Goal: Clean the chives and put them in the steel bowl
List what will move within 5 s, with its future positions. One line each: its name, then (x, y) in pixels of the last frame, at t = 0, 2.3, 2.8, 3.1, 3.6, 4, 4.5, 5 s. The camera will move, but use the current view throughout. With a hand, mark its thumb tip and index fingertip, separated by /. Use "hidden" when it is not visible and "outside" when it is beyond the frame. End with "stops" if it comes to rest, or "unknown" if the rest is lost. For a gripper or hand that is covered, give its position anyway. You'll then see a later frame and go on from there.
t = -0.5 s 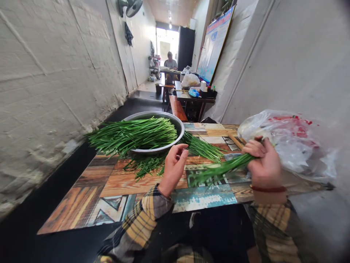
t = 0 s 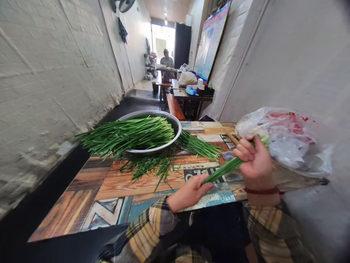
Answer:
bunch of trimmed chives: (231, 166) (281, 205) (253, 192) (210, 168) (135, 111) (130, 128) hidden hidden
large bunch of chives: (199, 147) (199, 147) (199, 147) (199, 147) (199, 147) (199, 147) (199, 147) (196, 140)
left hand: (215, 185)/(209, 192) (214, 164)/(205, 167) (258, 208)/(244, 195) (214, 175)/(204, 179) (154, 114)/(152, 111) (157, 136)/(156, 123) (199, 161)/(205, 146) (209, 151)/(207, 143)
right hand: (254, 134)/(252, 140) (313, 182)/(309, 188) (255, 179)/(244, 188) (214, 182)/(210, 167) (205, 179)/(201, 173) (205, 181)/(202, 174) (208, 180)/(204, 175) (209, 179)/(204, 174)

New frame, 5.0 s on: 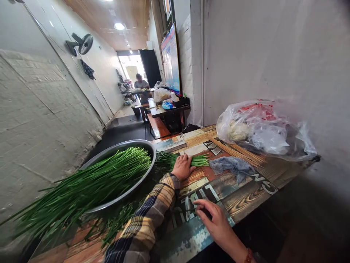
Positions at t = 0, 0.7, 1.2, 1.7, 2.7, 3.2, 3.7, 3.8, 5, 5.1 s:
large bunch of chives: (179, 161) (180, 171) (180, 167) (180, 173) (203, 162) (197, 179) (196, 173) stops
left hand: (196, 168)/(193, 159) (182, 182)/(184, 169) (190, 177)/(185, 157) (189, 175)/(188, 171) (169, 180)/(165, 169) (162, 179)/(164, 177) (162, 182)/(165, 181) (163, 181)/(166, 181) (170, 184)/(169, 189) (169, 184)/(169, 189)
right hand: (199, 210)/(194, 204) (201, 211)/(196, 206) (201, 209)/(195, 203) (202, 208)/(196, 202) (192, 157)/(187, 147) (185, 160)/(182, 160) (176, 179)/(176, 180) (177, 182)/(178, 182) (171, 186)/(172, 191) (171, 187)/(172, 190)

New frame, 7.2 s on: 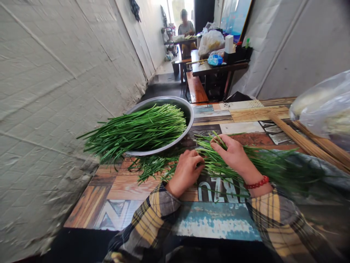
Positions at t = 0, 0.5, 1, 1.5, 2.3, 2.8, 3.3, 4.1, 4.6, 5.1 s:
small bunch of chives: (241, 156) (235, 157) (235, 159) (233, 159) (242, 156) (237, 158) (234, 159) (240, 157) (234, 160) (235, 160)
left hand: (204, 166)/(204, 167) (198, 153)/(198, 160) (189, 149)/(192, 157) (199, 154)/(198, 158) (201, 166)/(202, 164) (195, 152)/(195, 155) (204, 156)/(203, 158) (185, 146)/(184, 148) (201, 153)/(200, 156) (202, 156)/(199, 161)
right hand: (212, 143)/(212, 145) (206, 154)/(212, 160) (206, 157)/(208, 160) (205, 158)/(208, 160) (217, 141)/(215, 143) (210, 149)/(213, 156) (206, 155)/(207, 157) (216, 144)/(217, 149) (204, 156)/(205, 157) (206, 152)/(212, 158)

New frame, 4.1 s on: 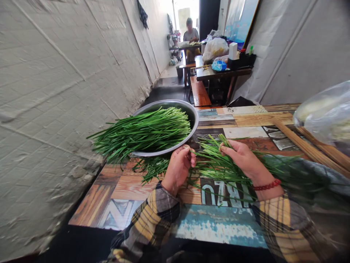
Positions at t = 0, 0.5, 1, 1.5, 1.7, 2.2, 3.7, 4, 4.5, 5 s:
small bunch of chives: (245, 161) (239, 164) (240, 164) (239, 164) (241, 163) (236, 165) (236, 165) (237, 164) (236, 165) (241, 163)
left hand: (191, 148)/(190, 150) (206, 156)/(204, 159) (206, 159)/(203, 163) (204, 154)/(202, 156) (204, 154)/(203, 156) (208, 157)/(206, 160) (208, 159)/(207, 160) (208, 159)/(206, 161) (207, 159)/(206, 161) (194, 159)/(192, 162)
right hand: (221, 147)/(221, 153) (209, 158)/(210, 160) (210, 155)/(216, 161) (210, 154)/(209, 160) (211, 152)/(212, 157) (207, 159)/(209, 160) (208, 157)/(209, 159) (208, 156)/(212, 162) (208, 157)/(208, 159) (212, 153)/(212, 156)

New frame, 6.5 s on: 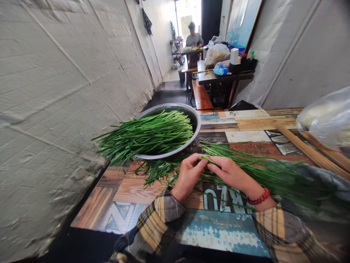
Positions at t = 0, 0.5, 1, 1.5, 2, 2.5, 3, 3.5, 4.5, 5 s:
small bunch of chives: (235, 175) (229, 175) (185, 192) (185, 195) (186, 205) (183, 218) stops
left hand: (210, 160)/(210, 162) (211, 161)/(219, 161) (169, 147)/(172, 152) (200, 159)/(202, 160) (197, 161)/(199, 162) (197, 173)/(205, 169) (202, 179)/(201, 176) (203, 178)/(203, 181) (208, 178)/(206, 184) (207, 180)/(206, 183)
right hand: (208, 166)/(204, 167) (207, 167)/(200, 162) (225, 150)/(226, 151) (223, 155)/(221, 155) (218, 174)/(217, 174) (202, 184)/(208, 177) (197, 185)/(197, 182) (202, 173)/(202, 167) (210, 170)/(212, 155) (213, 168)/(210, 166)

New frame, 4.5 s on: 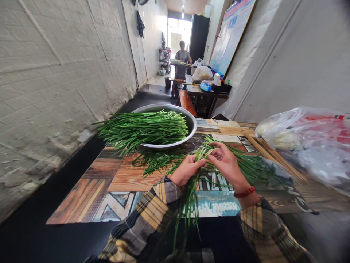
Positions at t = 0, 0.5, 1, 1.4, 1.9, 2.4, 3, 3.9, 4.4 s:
small bunch of chives: (191, 192) (188, 193) (191, 183) (189, 188) (188, 191) stops
left hand: (209, 159)/(206, 167) (209, 160)/(205, 166) (197, 150)/(197, 152) (197, 148)/(198, 153) (204, 155)/(199, 162) (206, 157)/(204, 160) (204, 155)/(200, 160) stops
right hand: (208, 156)/(209, 145) (213, 152)/(209, 153) (209, 158)/(205, 159) (211, 155)/(209, 156) (206, 149)/(207, 150) (204, 156)/(205, 151) (215, 150)/(215, 143) (208, 154)/(209, 153) (208, 154)/(207, 151)

